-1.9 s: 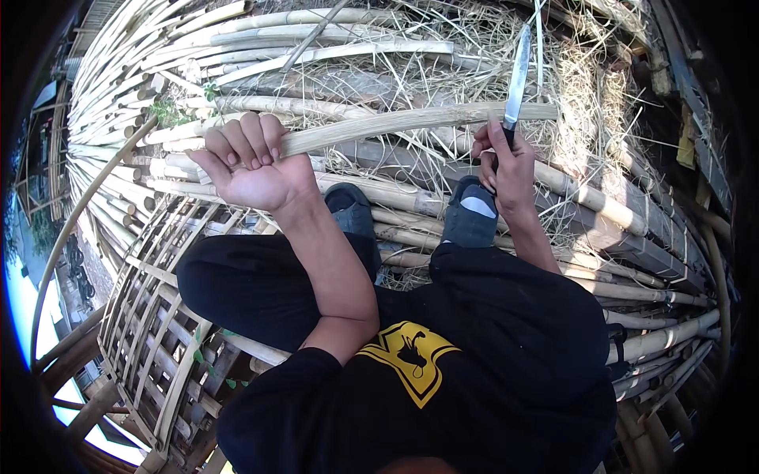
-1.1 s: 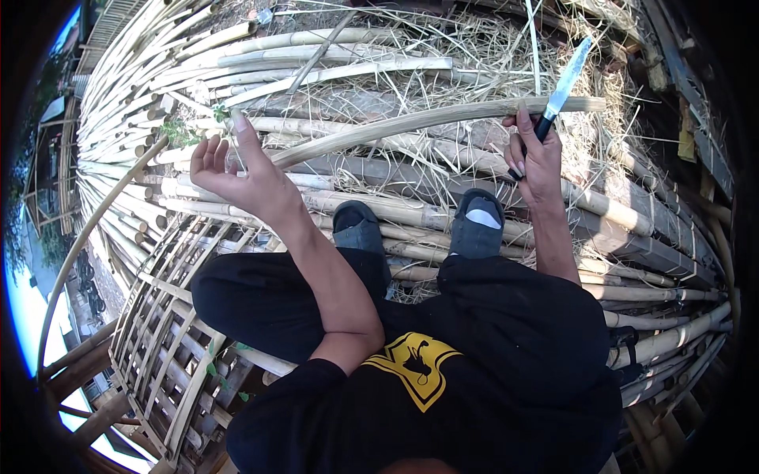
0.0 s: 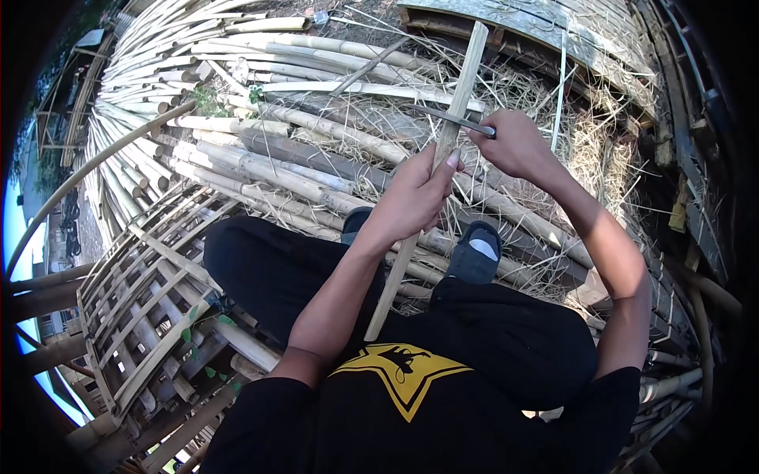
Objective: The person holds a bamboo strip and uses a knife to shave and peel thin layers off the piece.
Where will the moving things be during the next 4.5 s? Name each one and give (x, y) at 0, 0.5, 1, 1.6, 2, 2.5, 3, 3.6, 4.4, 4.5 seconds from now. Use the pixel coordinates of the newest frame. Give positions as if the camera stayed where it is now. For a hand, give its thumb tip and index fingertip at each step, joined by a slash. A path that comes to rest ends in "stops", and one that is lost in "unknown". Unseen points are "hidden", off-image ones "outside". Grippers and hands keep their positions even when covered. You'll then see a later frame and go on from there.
flat bamboo strip: (441, 156) (410, 147) (416, 187) (429, 162) (431, 165) (440, 188) (432, 183) (434, 175) (437, 199) (458, 199)
black-handled knife: (467, 123) (422, 131) (439, 147) (442, 157) (443, 156) (562, 103) (451, 165) (580, 122) (482, 117) (513, 120)
left hand: (455, 156)/(459, 169) (416, 144)/(419, 153) (429, 169)/(428, 178) (435, 167)/(430, 176) (428, 178)/(425, 181) (445, 191)/(442, 201) (441, 179)/(436, 190) (445, 178)/(449, 196) (445, 180)/(451, 199) (454, 183)/(460, 203)
right hand: (476, 135)/(492, 146) (437, 137)/(452, 136) (456, 139)/(467, 137) (464, 161)/(468, 159) (462, 153)/(469, 155) (557, 108)/(564, 115) (472, 169)/(480, 169) (573, 124)/(579, 131) (497, 134)/(501, 140) (516, 127)/(521, 131)

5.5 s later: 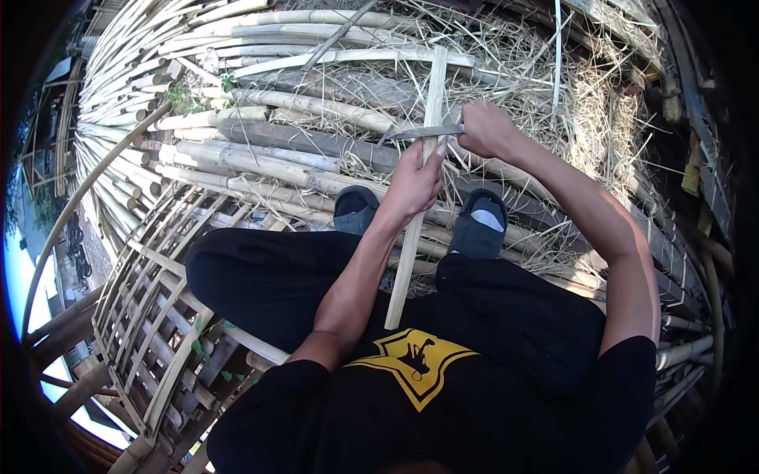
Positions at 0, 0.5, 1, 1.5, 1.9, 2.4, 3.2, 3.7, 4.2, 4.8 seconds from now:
flat bamboo strip: (427, 154) (417, 132) (428, 141) (426, 141) (429, 143) (427, 142) (432, 138) (420, 137) (434, 143) (427, 139)
black-handled knife: (441, 130) (565, 35) (450, 102) (551, 38) (447, 106) (560, 46) (482, 49) (527, 67) (462, 101) (458, 99)
left hand: (445, 148)/(446, 150) (428, 130)/(438, 140) (443, 137)/(444, 150) (441, 140)/(444, 155) (436, 142)/(434, 155) (440, 143)/(443, 159) (441, 141)/(442, 159) (429, 136)/(433, 152) (441, 149)/(431, 161) (436, 137)/(439, 156)
right hand: (462, 130)/(475, 124) (552, 40)/(562, 56) (470, 108)/(483, 108) (544, 44)/(554, 57) (470, 108)/(480, 107) (554, 53)/(563, 61) (502, 59)/(508, 63) (526, 70)/(535, 76) (485, 97)/(493, 97) (479, 110)/(494, 111)

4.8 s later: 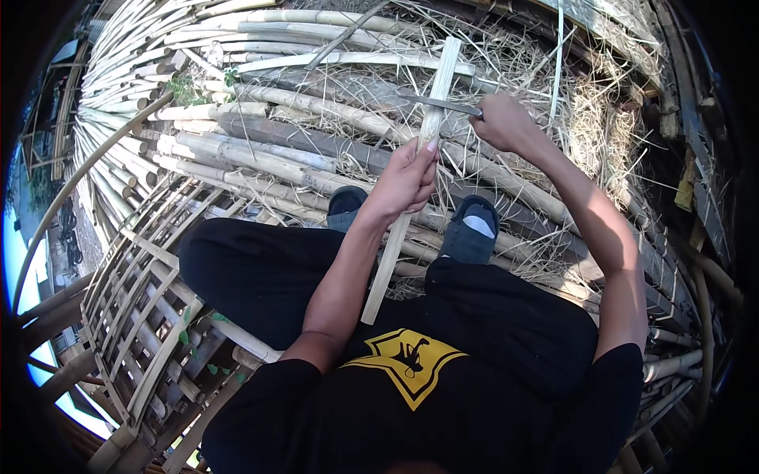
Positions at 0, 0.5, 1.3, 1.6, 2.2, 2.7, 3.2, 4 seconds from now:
flat bamboo strip: (425, 145) (435, 166) (431, 196) (449, 148) (442, 104) (420, 86) (423, 92) (413, 94)
black-handled knife: (457, 107) (530, 53) (468, 86) (515, 51) (511, 73) (442, 135) (437, 149) (437, 136)
left hand: (433, 143)/(435, 162) (437, 162)/(439, 180) (452, 161)/(462, 151) (452, 158)/(460, 159) (438, 154)/(439, 168) (440, 163)/(429, 163) (443, 172)/(430, 168) (404, 135)/(414, 163)
right hand: (476, 119)/(492, 121) (538, 72)/(544, 75) (451, 92)/(440, 87) (489, 54)/(482, 43) (492, 69)/(499, 84) (451, 141)/(460, 138) (449, 151)/(462, 149) (444, 141)/(467, 148)

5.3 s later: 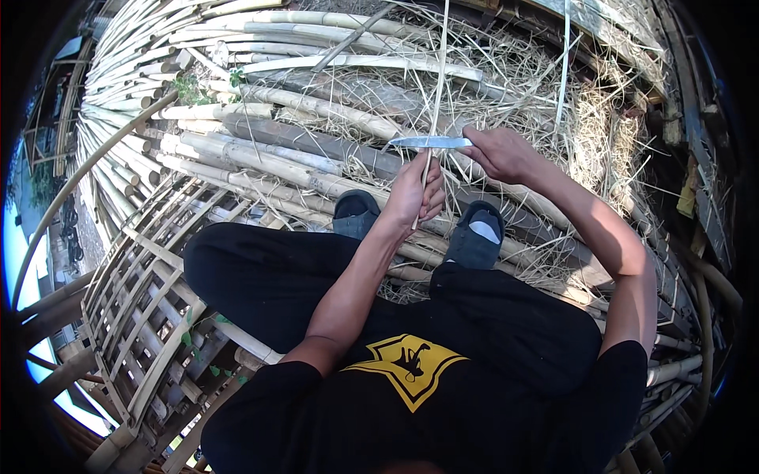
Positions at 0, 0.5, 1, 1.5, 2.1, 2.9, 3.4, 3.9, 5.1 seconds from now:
flat bamboo strip: (438, 101) (434, 107) (438, 105) (435, 95) (461, 107) (503, 128) (438, 105) (425, 95) (447, 115)
black-handled knife: (451, 142) (550, 92) (489, 133) (492, 129) (482, 133) (586, 64) (577, 82) (458, 75) (456, 100)
left hand: (424, 147)/(431, 180) (423, 147)/(430, 178) (426, 143)/(431, 177) (423, 142)/(429, 177) (441, 153)/(435, 190) (452, 180)/(436, 215) (430, 153)/(432, 183) (442, 161)/(443, 186) (432, 164)/(427, 173)
right hand: (468, 136)/(476, 130) (550, 88)/(555, 101) (498, 138)/(508, 133) (501, 137)/(510, 136) (493, 140)/(503, 138) (584, 68)/(584, 82) (558, 81)/(566, 99) (427, 88)/(430, 91) (463, 117)/(470, 106)

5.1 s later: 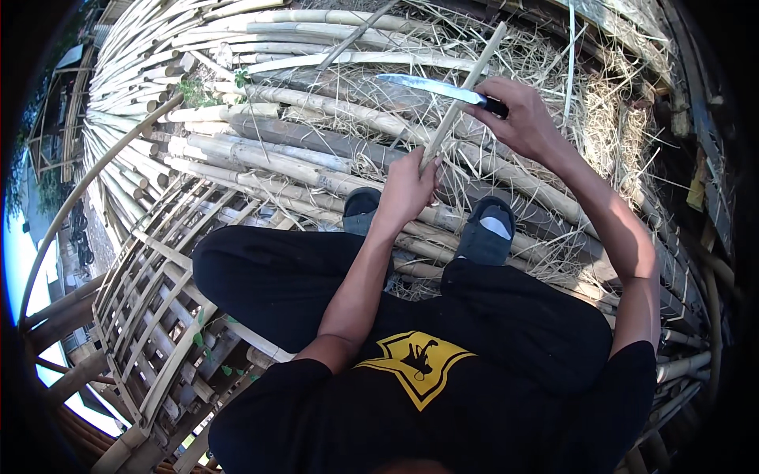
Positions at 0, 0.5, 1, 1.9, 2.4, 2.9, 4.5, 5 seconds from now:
flat bamboo strip: (454, 110) (449, 96) (469, 119) (454, 109) (484, 121) (472, 113) (443, 149) (448, 150)
black-handled knife: (463, 95) (454, 134) (519, 65) (492, 72) (539, 71) (509, 76) (572, 86) (474, 122)
left hand: (441, 161)/(436, 169) (439, 152)/(436, 158) (448, 174)/(441, 184) (438, 167)/(431, 172) (467, 169)/(456, 158) (476, 175)/(458, 181) (458, 161)/(450, 186) (460, 162)/(450, 184)
right hand: (470, 112)/(477, 100) (468, 144)/(472, 138) (522, 76)/(532, 97) (513, 89)/(526, 108) (528, 68)/(521, 87) (489, 81)/(501, 102) (563, 89)/(571, 101) (487, 130)/(496, 133)

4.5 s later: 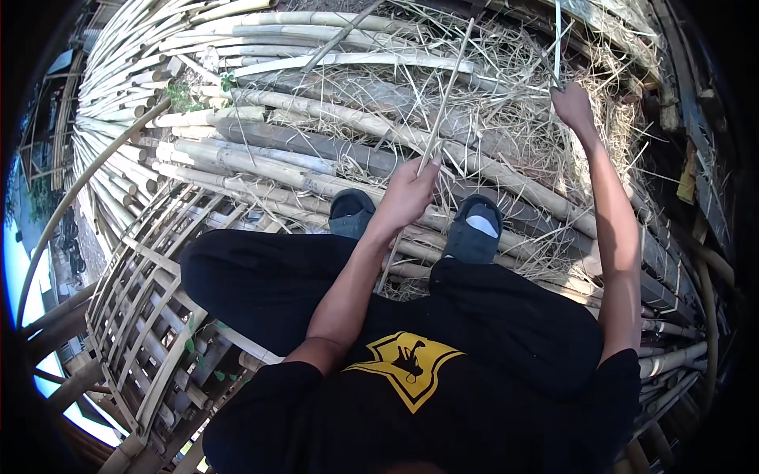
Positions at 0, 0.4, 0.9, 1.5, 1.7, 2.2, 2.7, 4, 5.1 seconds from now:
flat bamboo strip: (428, 149) (433, 150) (448, 163) (453, 151) (443, 143) (424, 151) (418, 158) (435, 162) (436, 158)
black-handled knife: (559, 83) (459, 121) (597, 83) (504, 70) (498, 91) (449, 137) (442, 134) (563, 76) (456, 127)
left hand: (443, 161)/(435, 186) (445, 162)/(436, 184) (459, 175)/(444, 199) (451, 159)/(462, 172) (444, 157)/(453, 170) (449, 160)/(436, 168) (438, 175)/(427, 164) (446, 165)/(451, 177) (444, 160)/(447, 176)
right hand: (550, 86)/(558, 98) (473, 129)/(482, 132) (587, 81)/(596, 95) (477, 66)/(496, 91) (474, 88)/(496, 111) (460, 150)/(478, 153) (458, 127)/(467, 129) (560, 86)/(567, 91) (476, 135)/(485, 138)

